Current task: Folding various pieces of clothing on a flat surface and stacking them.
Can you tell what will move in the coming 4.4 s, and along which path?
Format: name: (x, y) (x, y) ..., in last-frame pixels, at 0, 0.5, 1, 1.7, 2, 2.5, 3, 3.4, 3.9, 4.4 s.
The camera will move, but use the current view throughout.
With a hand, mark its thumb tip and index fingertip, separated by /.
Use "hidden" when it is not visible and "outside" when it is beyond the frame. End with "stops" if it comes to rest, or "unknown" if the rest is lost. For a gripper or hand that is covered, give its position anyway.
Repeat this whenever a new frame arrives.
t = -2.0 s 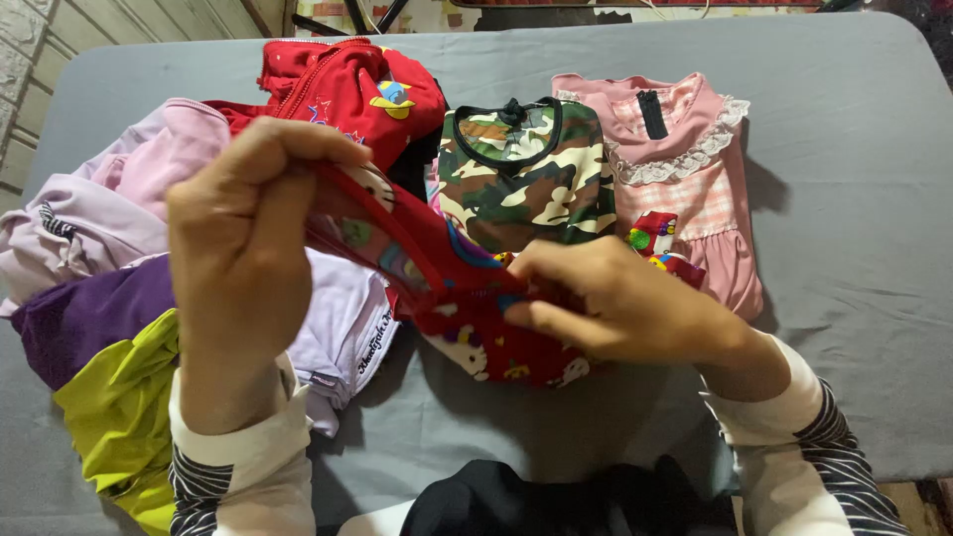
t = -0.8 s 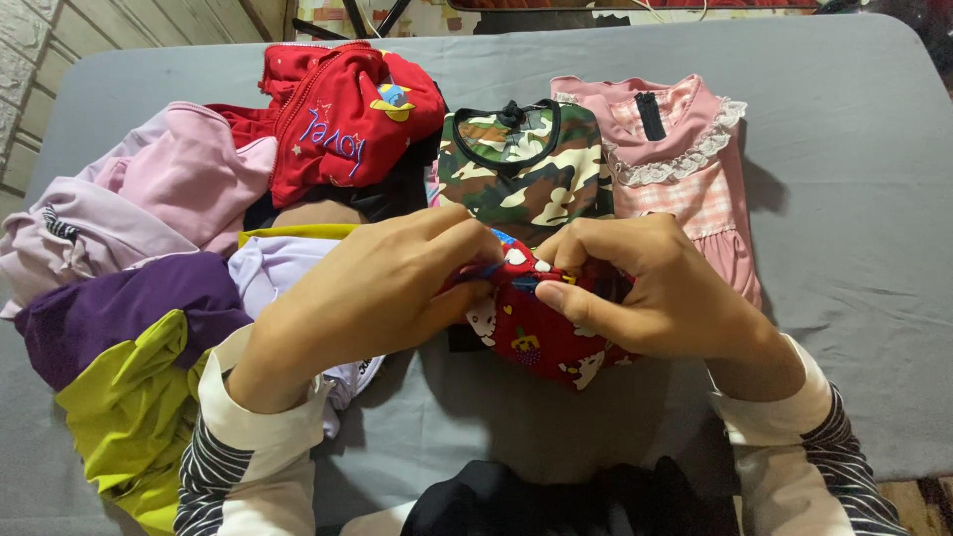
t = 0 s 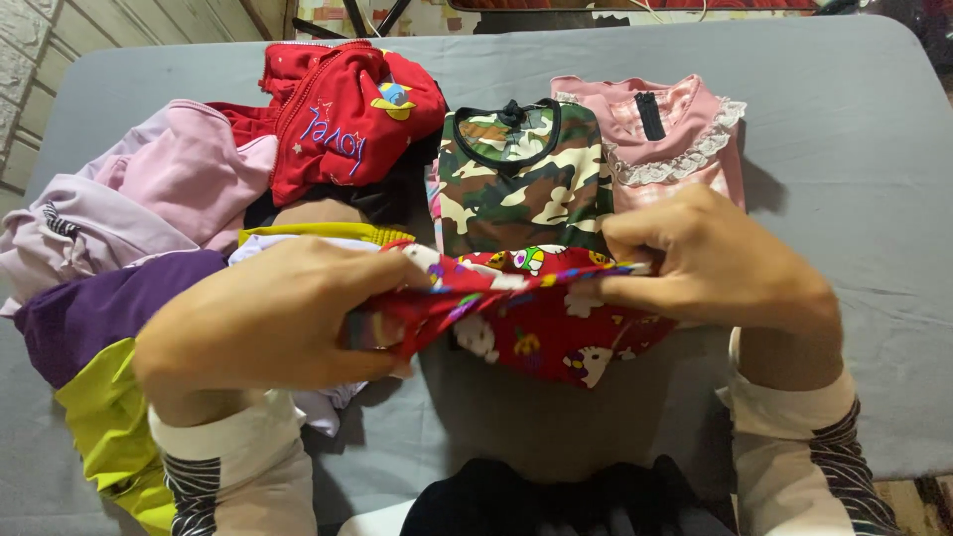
red Hello Kitty print shirt: (514, 305) (479, 228) (412, 126) (468, 223) (470, 218) (471, 216) (458, 222) (454, 233) (445, 242) (469, 233)
left hand: (409, 370)/(416, 294) (192, 175)/(237, 132) (69, 250)/(84, 235) (282, 206)/(294, 219) (318, 245)/(295, 195) (308, 249)/(283, 193) (387, 285)/(384, 218) (365, 156)/(355, 124) (351, 179)/(334, 148) (372, 169)/(305, 133)
right hand: (585, 294)/(665, 267) (699, 182)/(703, 154) (757, 218)/(742, 196) (692, 222)/(680, 208) (658, 229)/(674, 178) (637, 223)/(660, 155) (514, 259)/(507, 203) (419, 146)/(419, 112) (388, 154)/(386, 145) (476, 148)/(456, 109)

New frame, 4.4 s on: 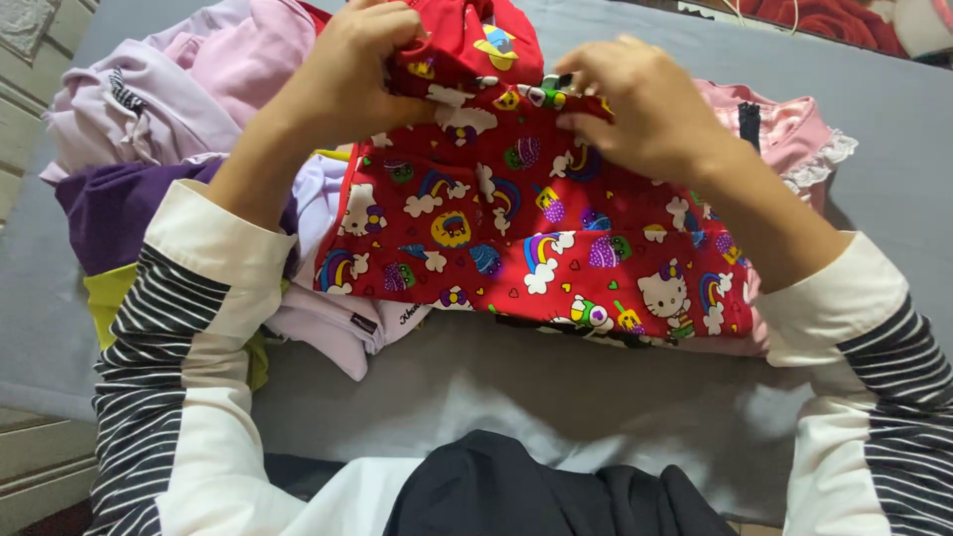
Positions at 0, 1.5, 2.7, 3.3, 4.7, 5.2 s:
red Hello Kitty print shirt: (536, 216) (530, 223) (452, 200) (447, 211) (503, 196) (651, 135)
left hand: (451, 124)/(394, 67) (384, 131)/(377, 128) (424, 166)/(425, 119) (378, 196)/(359, 102) (424, 197)/(449, 158) (594, 91)/(612, 91)
right hand: (565, 127)/(557, 78) (706, 200)/(723, 214) (502, 146)/(500, 119) (514, 168)/(526, 147) (582, 164)/(638, 110) (595, 252)/(593, 242)

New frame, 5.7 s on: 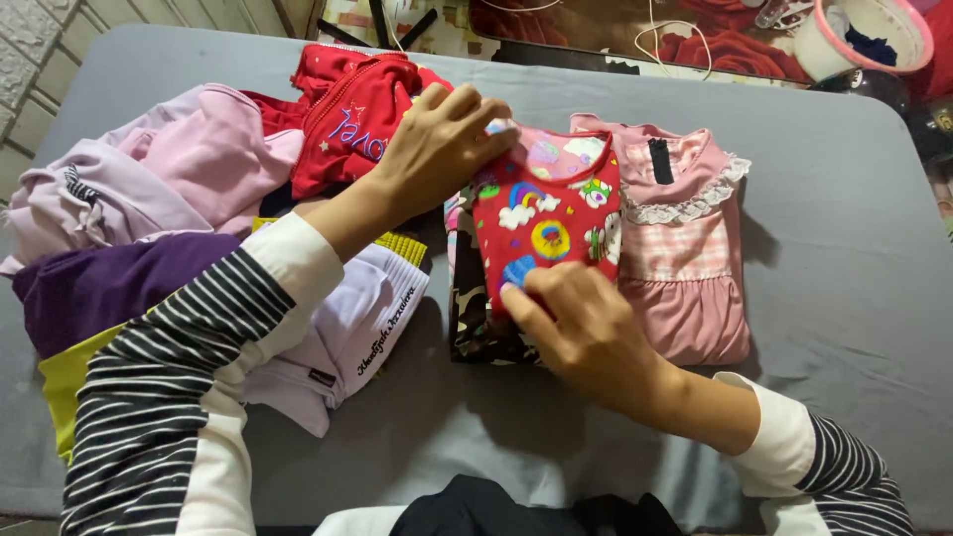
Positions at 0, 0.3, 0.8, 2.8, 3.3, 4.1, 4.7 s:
red Hello Kitty print shirt: (548, 216) (540, 218) (555, 131) stops
lavender garment with black lettering: (350, 328) (350, 328) (350, 328) (430, 180) (520, 236) (587, 248) (488, 212)
left hand: (507, 143)/(512, 135) (455, 180)/(511, 137) (528, 241)/(518, 150) unknown
right hand: (521, 308)/(508, 296) (535, 279)/(527, 249) (492, 292)/(527, 202) (459, 219)/(466, 163) (579, 271)/(575, 229) (876, 114)/(934, 98) (757, 206)/(739, 125)

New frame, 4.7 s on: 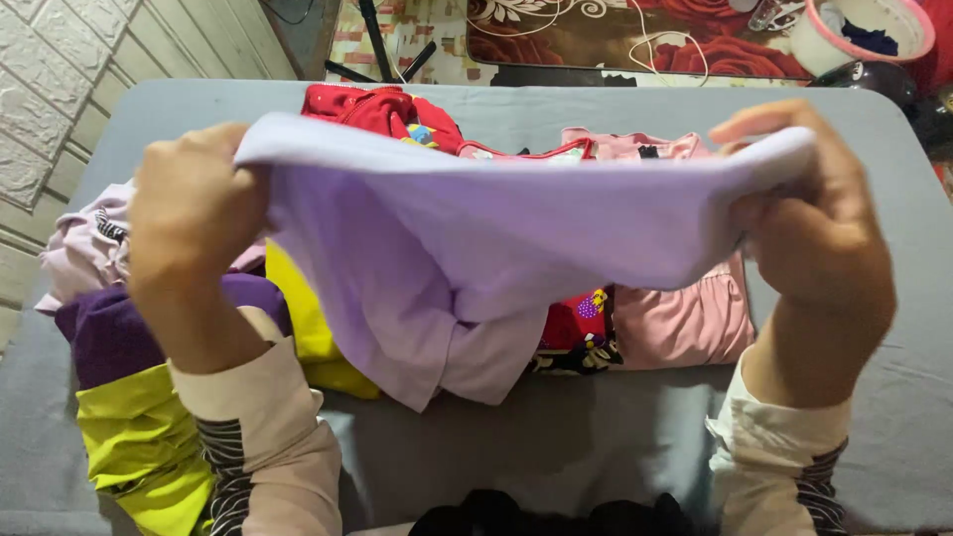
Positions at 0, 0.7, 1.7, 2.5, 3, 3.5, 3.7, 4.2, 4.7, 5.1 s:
lavender garment with black lettering: (476, 246) (522, 264) (493, 294) (539, 285) (545, 302) (580, 257) (597, 250) (579, 217) (533, 232) (532, 234)
left hand: (245, 175)/(270, 177) (474, 224)/(466, 173) (254, 209)/(290, 178) (525, 263)/(536, 279) (515, 281)/(509, 296) (477, 256)/(491, 237) (465, 262)/(477, 259) (403, 216)/(416, 171) (369, 258)/(363, 188) (353, 158)/(348, 159)
right hand: (741, 222)/(717, 145) (652, 228)/(624, 216) (695, 291)/(706, 224) (590, 306)/(580, 292) (597, 276)/(616, 266) (706, 190)/(726, 180) (765, 153)/(797, 145) (762, 111)/(794, 88) (696, 166)/(708, 141) (719, 165)/(735, 139)

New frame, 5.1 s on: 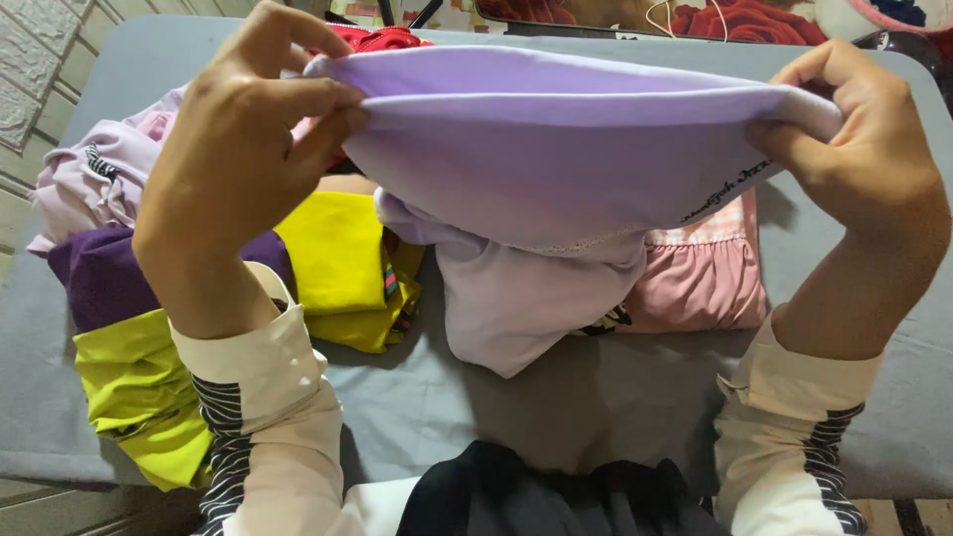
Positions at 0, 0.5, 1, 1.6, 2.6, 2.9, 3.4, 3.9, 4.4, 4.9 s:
lavender garment with black lettering: (551, 201) (539, 208) (532, 222) (571, 259) (573, 237) (575, 231) (569, 232) (610, 31) (470, 232) (468, 217)
left hand: (363, 109)/(358, 110) (346, 108)/(347, 111) (357, 91)/(378, 51) (567, 247)/(561, 160) (393, 116)/(380, 81) (438, 215)/(432, 159) (374, 180)/(352, 176) (169, 140)/(194, 123) (363, 263)/(366, 213) (565, 347)/(567, 331)
right hand: (755, 133)/(775, 104) (747, 147)/(751, 83) (701, 205)/(726, 129) (657, 151)/(659, 157) (786, 76)/(799, 62) (737, 83)/(760, 94) (800, 105)/(804, 102) (924, 86)/(866, 116) (650, 256)/(647, 234) (649, 125)/(653, 139)

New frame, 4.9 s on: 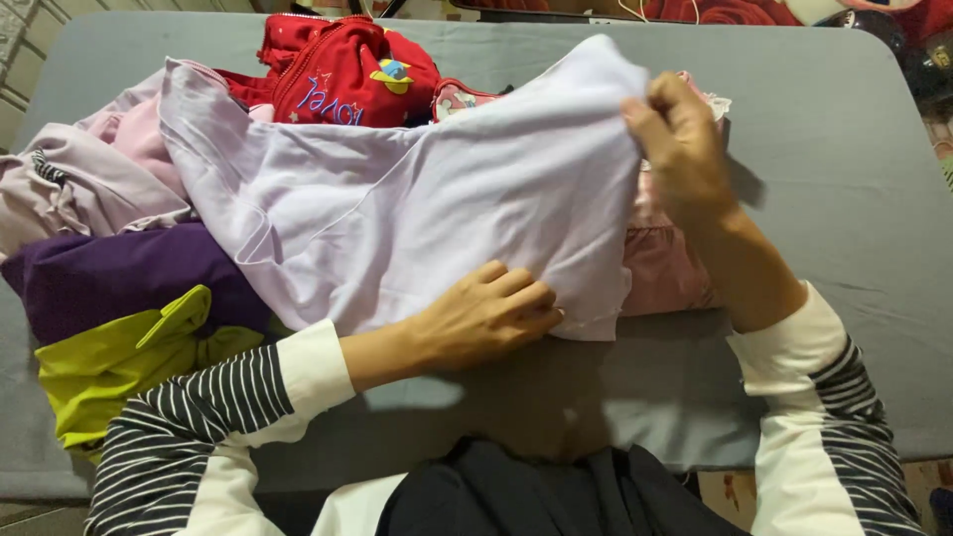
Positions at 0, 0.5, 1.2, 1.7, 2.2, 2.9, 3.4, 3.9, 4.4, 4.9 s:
lavender garment with black lettering: (447, 208) (451, 215) (445, 208) (419, 215) (417, 219) (475, 231) (464, 226) (506, 269) (518, 225) (507, 220)
left hand: (549, 337)/(551, 320) (553, 363)/(559, 361) (551, 348)/(536, 352) (556, 260)/(558, 189) (541, 252)/(545, 177) (422, 220)/(409, 171) (239, 140)/(180, 131) (513, 138)/(501, 67) (442, 127)/(427, 107) (445, 89)/(411, 110)
right hand: (627, 108)/(632, 122) (619, 136)/(615, 123) (611, 121)/(630, 109) (631, 94)/(590, 102) (648, 96)/(642, 89) (629, 90)/(661, 65) (663, 66)/(669, 65) (652, 79)/(555, 61) (588, 135)/(593, 89) (627, 164)/(660, 106)

